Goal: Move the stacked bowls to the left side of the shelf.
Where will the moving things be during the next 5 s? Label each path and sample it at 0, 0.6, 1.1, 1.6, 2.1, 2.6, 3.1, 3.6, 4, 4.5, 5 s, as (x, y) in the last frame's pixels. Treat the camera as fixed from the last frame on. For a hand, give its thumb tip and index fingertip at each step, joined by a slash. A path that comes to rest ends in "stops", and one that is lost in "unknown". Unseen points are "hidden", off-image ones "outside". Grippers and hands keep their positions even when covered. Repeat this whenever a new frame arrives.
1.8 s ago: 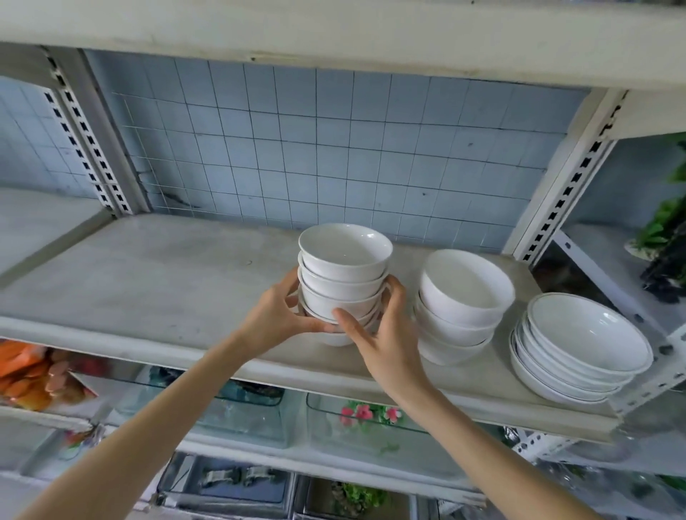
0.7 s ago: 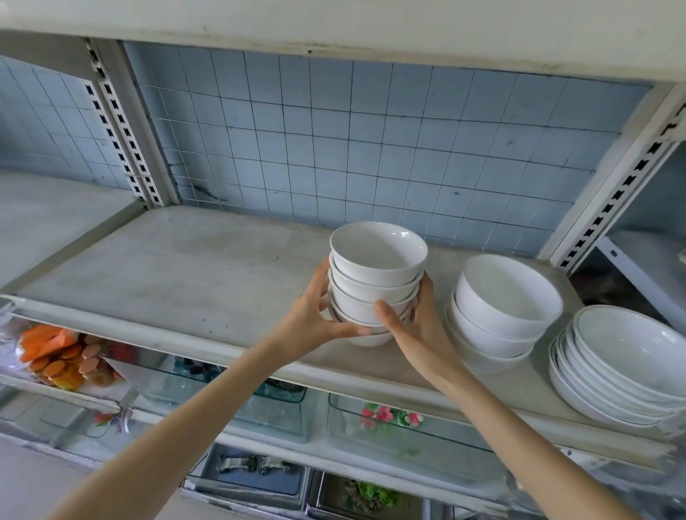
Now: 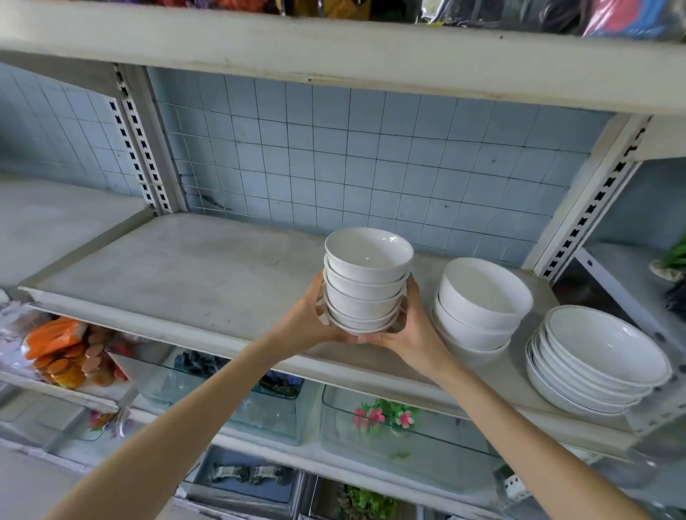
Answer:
stack of five small white bowls: (367, 279) (351, 268) (241, 250) (96, 228) (44, 197) outside outside outside outside outside outside
left hand: (358, 345)/(342, 270) (341, 344)/(319, 262) (196, 329)/(179, 239) (16, 298)/(11, 212) outside outside outside outside outside outside outside
right hand: (357, 342)/(392, 266) (350, 346)/(386, 252) (189, 332)/(250, 229) outside/(78, 200) outside/(11, 164) outside outside outside outside outside outside

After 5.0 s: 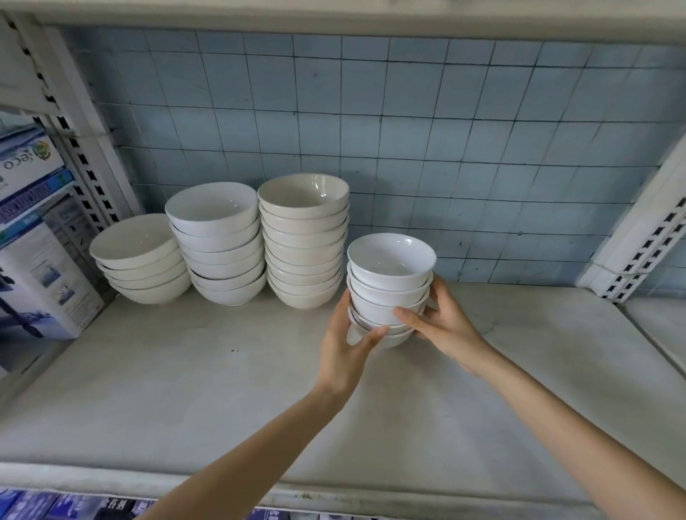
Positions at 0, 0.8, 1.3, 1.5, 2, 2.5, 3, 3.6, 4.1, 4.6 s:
stack of five small white bowls: (389, 287) (383, 258) stops
left hand: (391, 324)/(364, 281) (374, 287)/(353, 274) (359, 302)/(349, 285) (313, 306)/(318, 295) (279, 324)/(269, 288) (467, 400)/(424, 345) outside/(683, 390) outside outside outside
right hand: (393, 314)/(407, 268) (379, 272)/(400, 237) (384, 275)/(405, 240) (417, 288)/(435, 256) (649, 428)/(676, 391) outside unknown

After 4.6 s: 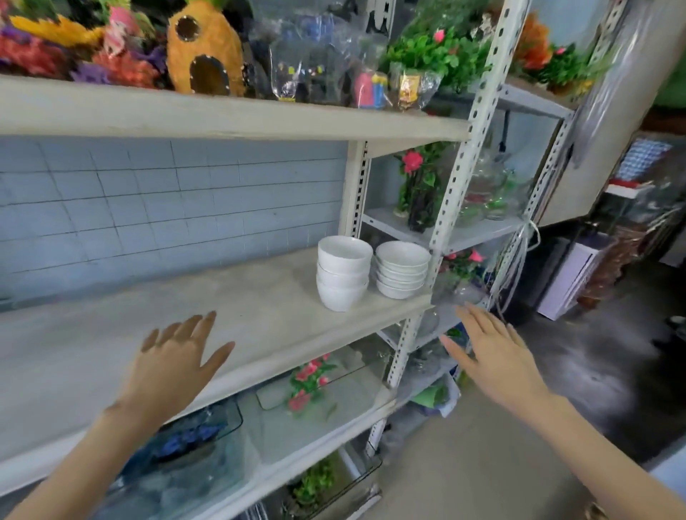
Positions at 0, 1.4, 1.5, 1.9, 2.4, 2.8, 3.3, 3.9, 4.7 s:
stack of three deep white bowls: (343, 272) (343, 267) (344, 269) (339, 264) (275, 247) (169, 280) outside outside hidden
left hand: (231, 344)/(211, 309) (355, 303)/(313, 255) (357, 306)/(313, 259) (368, 299)/(304, 249) (309, 297)/(219, 225) (211, 352)/(63, 251) (16, 399)/outside outside unknown
right hand: (443, 336)/(458, 300) (357, 286)/(367, 236) (362, 288)/(367, 238) (368, 295)/(358, 230) (308, 288)/(308, 202) (203, 347)/(215, 222) outside/(21, 237) outside unknown

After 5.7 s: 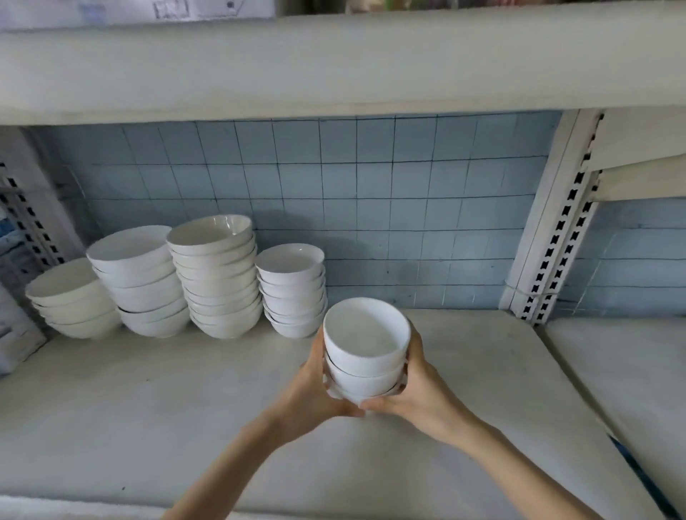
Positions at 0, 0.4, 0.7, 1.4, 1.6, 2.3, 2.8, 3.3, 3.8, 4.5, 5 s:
stack of three deep white bowls: (366, 348) (360, 326) (360, 313) (357, 295) stops
left hand: (368, 414)/(344, 323) (359, 377)/(334, 300) (360, 351)/(332, 296) (348, 314)/(331, 285) (340, 317)/(334, 289) (243, 354)/(241, 325) (387, 427)/(355, 381) outside/(627, 377) outside outside outside
right hand: (358, 405)/(393, 313) (346, 356)/(377, 296) (351, 325)/(379, 283) (352, 306)/(374, 270) (350, 302)/(375, 271) (521, 416)/(568, 362) outside unknown

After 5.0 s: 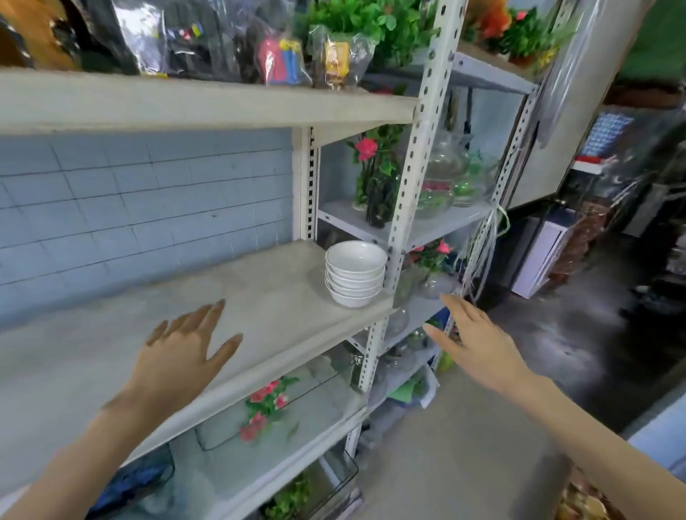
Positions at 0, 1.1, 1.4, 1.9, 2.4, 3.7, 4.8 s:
stack of shallow dark-rimmed bowls: (355, 273) (357, 269) (356, 269) (368, 230) (362, 232) outside hidden
left hand: (243, 329)/(221, 298) (360, 304)/(327, 250) (362, 309)/(324, 255) (389, 266)/(325, 215) (389, 274)/(301, 229) outside unknown
right hand: (426, 325)/(441, 287) (375, 295)/(373, 236) (376, 294)/(364, 237) (394, 260)/(370, 195) (404, 257)/(364, 188) outside unknown

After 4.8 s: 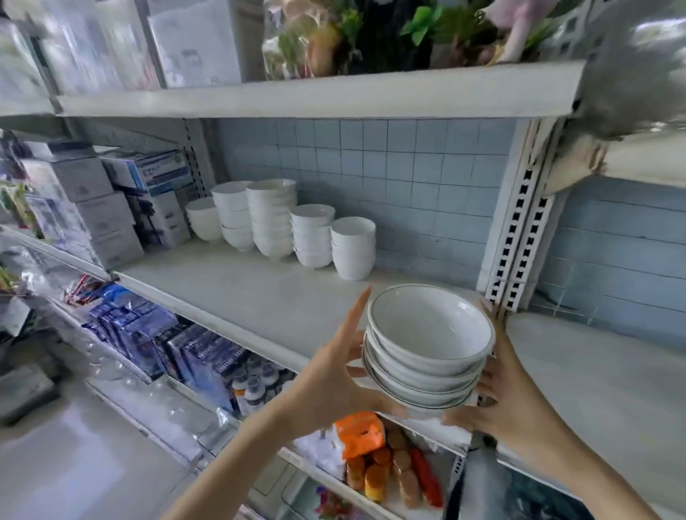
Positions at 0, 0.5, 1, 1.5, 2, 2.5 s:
stack of shallow dark-rimmed bowls: (428, 345) (376, 305) (377, 295) (382, 281) (374, 272) (397, 259)
left hand: (398, 405)/(362, 285) (355, 348)/(347, 263) (356, 323)/(365, 260) (361, 305)/(375, 257) (369, 290)/(372, 269) (386, 276)/(384, 261)
right hand: (439, 434)/(477, 302) (369, 360)/(409, 279) (368, 336)/(400, 276) (368, 315)/(401, 272) (360, 277)/(402, 259) (380, 259)/(421, 245)

